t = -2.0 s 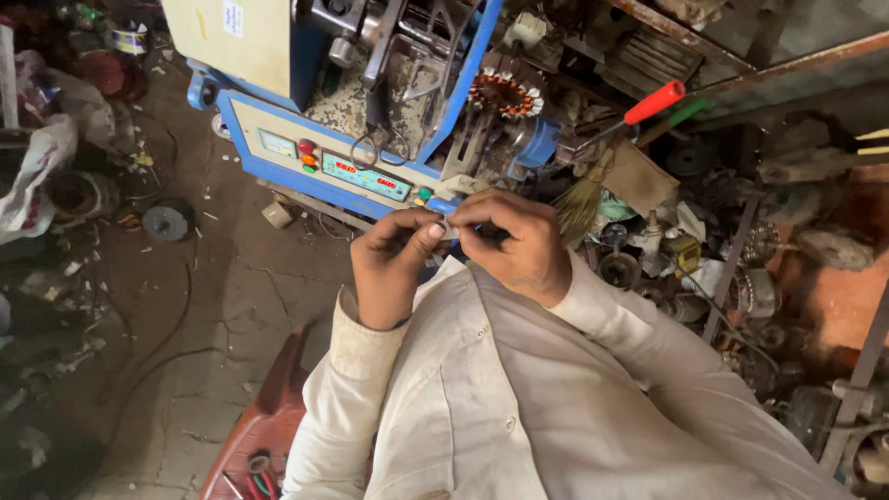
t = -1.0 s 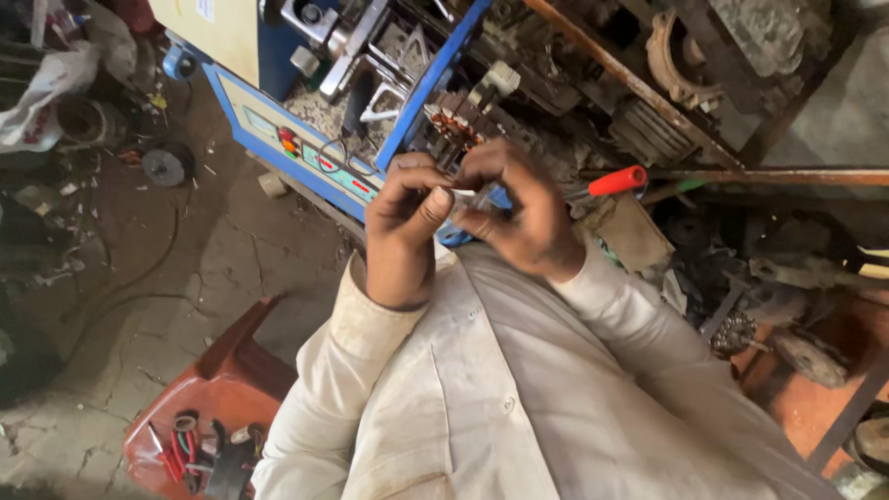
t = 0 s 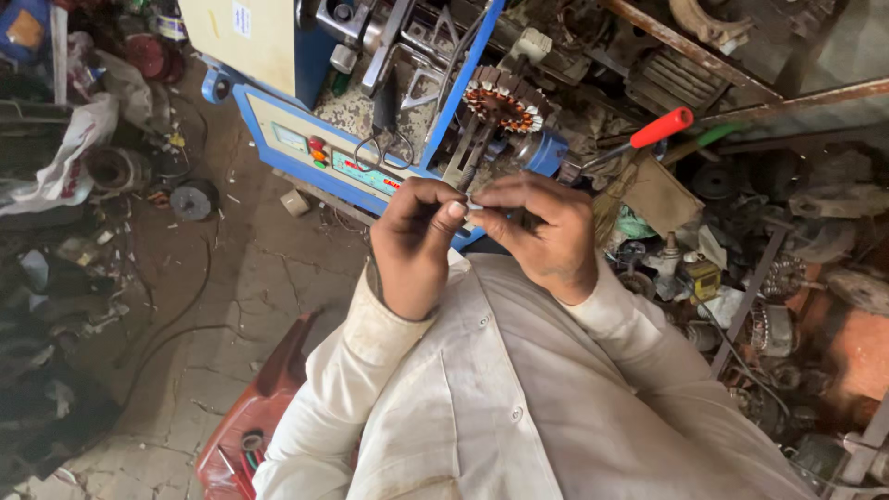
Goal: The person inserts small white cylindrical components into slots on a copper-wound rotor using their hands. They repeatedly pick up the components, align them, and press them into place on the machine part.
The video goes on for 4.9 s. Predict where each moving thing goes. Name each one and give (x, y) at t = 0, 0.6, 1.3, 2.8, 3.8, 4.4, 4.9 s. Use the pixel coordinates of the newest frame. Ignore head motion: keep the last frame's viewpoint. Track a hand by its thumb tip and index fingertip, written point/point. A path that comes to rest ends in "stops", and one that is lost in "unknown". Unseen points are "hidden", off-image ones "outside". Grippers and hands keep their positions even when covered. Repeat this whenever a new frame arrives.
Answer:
small white insulation paper piece: (472, 207) (467, 209) (482, 227) (511, 228) (474, 251) (569, 219) (648, 192)
left hand: (458, 206)/(456, 204) (461, 219)/(456, 207) (481, 220)/(475, 223) (508, 226)/(502, 223) (466, 250)/(448, 216) (500, 231)/(490, 225) (640, 210)/(638, 196)
right hand: (475, 214)/(484, 198) (488, 220)/(491, 208) (488, 224)/(499, 213) (505, 210)/(518, 208) (482, 256)/(491, 248) (695, 270)/(725, 271) (658, 191)/(651, 170)

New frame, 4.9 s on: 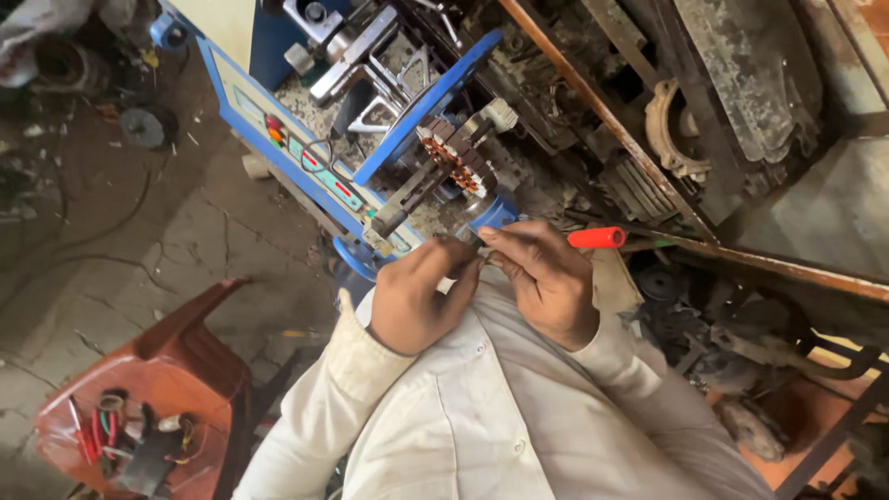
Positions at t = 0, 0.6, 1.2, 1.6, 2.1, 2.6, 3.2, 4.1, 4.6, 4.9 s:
small white insulation paper piece: (483, 253) (479, 252) (492, 250) (478, 157) (468, 157) (472, 159) (469, 161) (478, 160) (477, 149) (477, 143)
left hand: (473, 268)/(471, 253) (469, 256)/(462, 245) (477, 246)/(469, 243) (455, 205)/(424, 163) (462, 200)/(432, 149) (462, 199)/(429, 148) (460, 198)/(429, 148) (443, 166)/(434, 138) (361, 225)/(357, 209) (450, 220)/(443, 182)
right hand: (498, 257)/(486, 233) (497, 271)/(492, 263) (500, 253)/(489, 230) (489, 159)/(488, 148) (477, 166)/(471, 153) (483, 158)/(471, 142) (478, 162)/(470, 151) (482, 176)/(484, 155) (485, 173)/(494, 163) (482, 153)/(491, 142)

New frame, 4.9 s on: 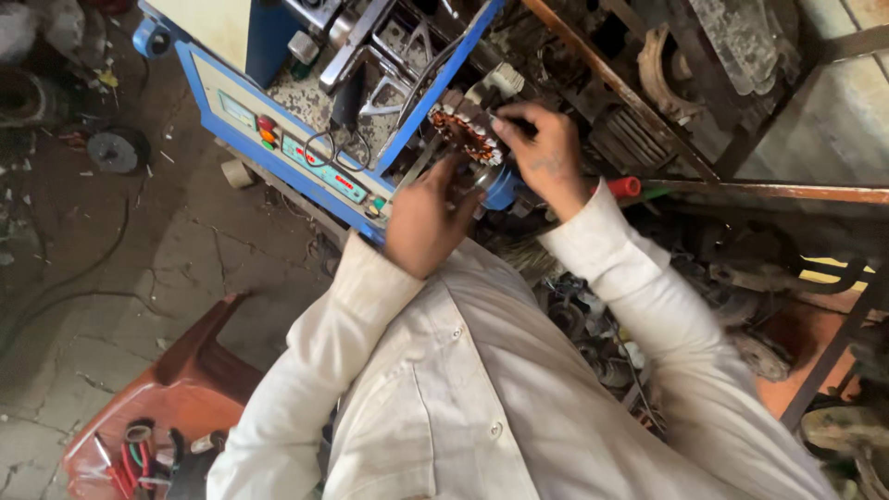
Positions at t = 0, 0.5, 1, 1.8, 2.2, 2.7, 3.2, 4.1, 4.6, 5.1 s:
small white insulation paper piece: (492, 111) (489, 99) (498, 103) hidden hidden (324, 284) (230, 258) (159, 251) (206, 159) (209, 138)
large dark metal scissors: (343, 114) (343, 114) (343, 114) (343, 114) (343, 114) (343, 114) (343, 114) (329, 105) (315, 225) (310, 219)
left hand: (480, 192)/(466, 154) (501, 182)/(476, 119) (495, 149)/(484, 126) (491, 146)/(483, 135) (451, 238)/(444, 225) (316, 295)/(308, 283) (232, 266)/(224, 248) (179, 247)/(178, 238) (202, 166)/(202, 147) (203, 146)/(203, 132)
right hand: (495, 121)/(502, 109) (507, 106)/(497, 92) (514, 118)/(508, 108) (538, 128)/(515, 113) (455, 221)/(456, 208) (321, 303)/(339, 282) (249, 256)/(248, 248) (296, 127)/(329, 87) (337, 276)/(307, 253) (297, 300)/(296, 228)

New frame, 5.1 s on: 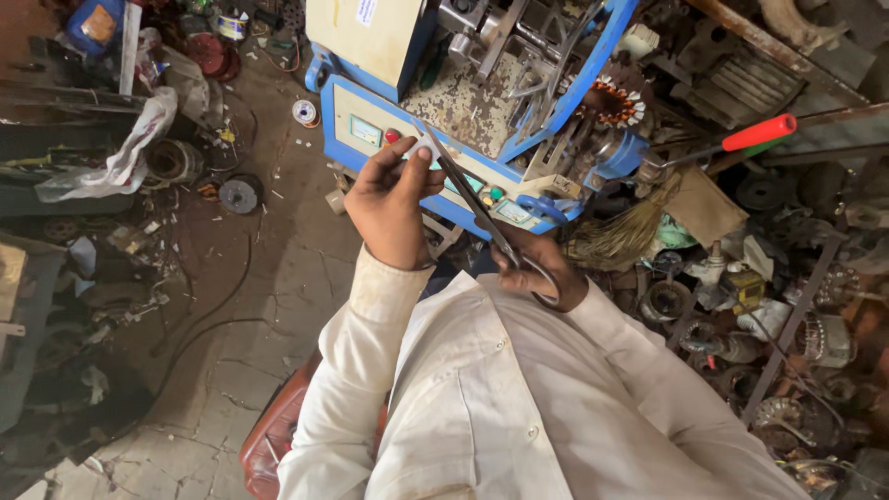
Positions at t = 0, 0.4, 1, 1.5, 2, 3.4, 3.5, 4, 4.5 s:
small white insulation paper piece: (422, 149) (420, 149) (406, 206) (397, 245) (405, 243) (674, 207) (678, 206) (688, 225) (653, 212)
large dark metal scissors: (482, 215) (485, 215) (470, 219) (469, 119) (468, 149) stops
left hand: (422, 156)/(413, 145) (422, 156)/(413, 147) (413, 177)/(397, 163) (400, 249)/(394, 248) (396, 248)/(394, 246) (665, 209)/(653, 205) (668, 205)/(659, 203) (684, 218)/(674, 218) (656, 218)/(641, 191)
right hand: (504, 290)/(481, 225) (504, 285)/(480, 227) (481, 268)/(474, 227) (443, 135)/(475, 110) (419, 244)/(404, 224) (695, 199)/(715, 188) (696, 198)/(716, 189) (693, 225)/(703, 221) (655, 187)/(668, 184)

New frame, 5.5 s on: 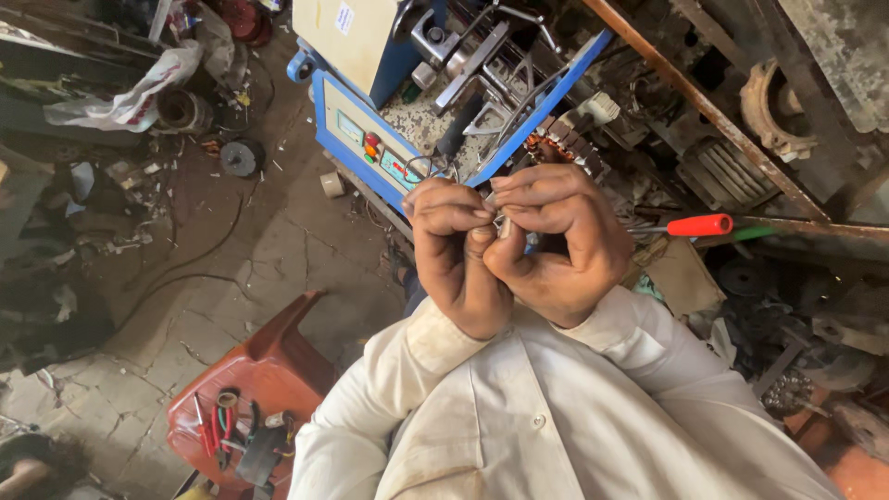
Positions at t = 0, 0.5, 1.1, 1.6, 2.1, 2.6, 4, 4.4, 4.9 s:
small white insulation paper piece: (500, 222) (474, 259) (555, 244) (607, 234) (646, 207) (625, 140) (629, 140) (624, 137) hidden
left hand: (495, 222)/(481, 225) (473, 258)/(457, 236) (493, 240)/(495, 234) (598, 247)/(592, 235) (624, 213)/(621, 206) (637, 175)/(608, 128) (632, 175)/(606, 127) (629, 168)/(611, 124) (613, 146)/(607, 122)
right hand: (499, 213)/(523, 214) (489, 274)/(497, 258) (613, 340)/(632, 341) (626, 242)/(617, 216) (660, 209)/(658, 189) (637, 143)/(632, 133) (643, 146)/(633, 131) (634, 142)/(631, 132) (656, 148)/(650, 132)

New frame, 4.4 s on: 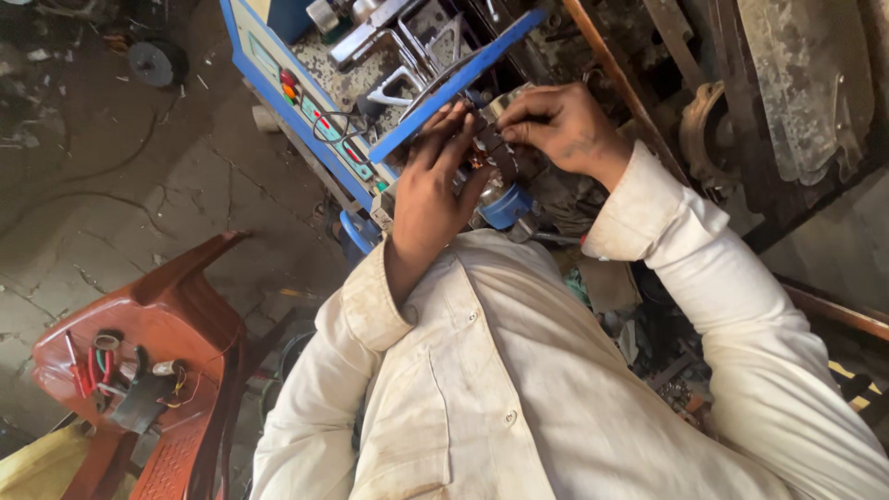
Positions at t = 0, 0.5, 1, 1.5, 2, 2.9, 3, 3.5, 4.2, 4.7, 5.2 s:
small white insulation paper piece: (495, 131) hidden hidden hidden hidden (309, 196) (286, 191) (252, 183) (231, 149) (240, 118) (252, 101)
large dark metal scissors: (361, 108) (361, 108) (361, 108) (361, 108) (361, 108) (361, 108) (361, 108) (361, 108) (372, 83) (320, 186) (305, 182)
left hand: (488, 164)/(471, 113) (473, 137)/(468, 109) (479, 172)/(468, 149) (485, 178)/(472, 154) (480, 188)/(475, 170) (288, 208)/(289, 192) (257, 203)/(255, 182) (253, 188)/(250, 168) (220, 143)/(226, 135) (226, 116)/(240, 107) (238, 99)/(241, 91)
right hand: (503, 137)/(503, 126) (525, 148)/(520, 130) (514, 144)/(504, 136) (508, 152)/(508, 137) (541, 169)/(533, 137) (324, 189)/(319, 182) (316, 186)/(306, 186) (272, 187)/(270, 180) (349, 109)/(383, 80) (336, 222)/(324, 212) (309, 244)/(317, 191)

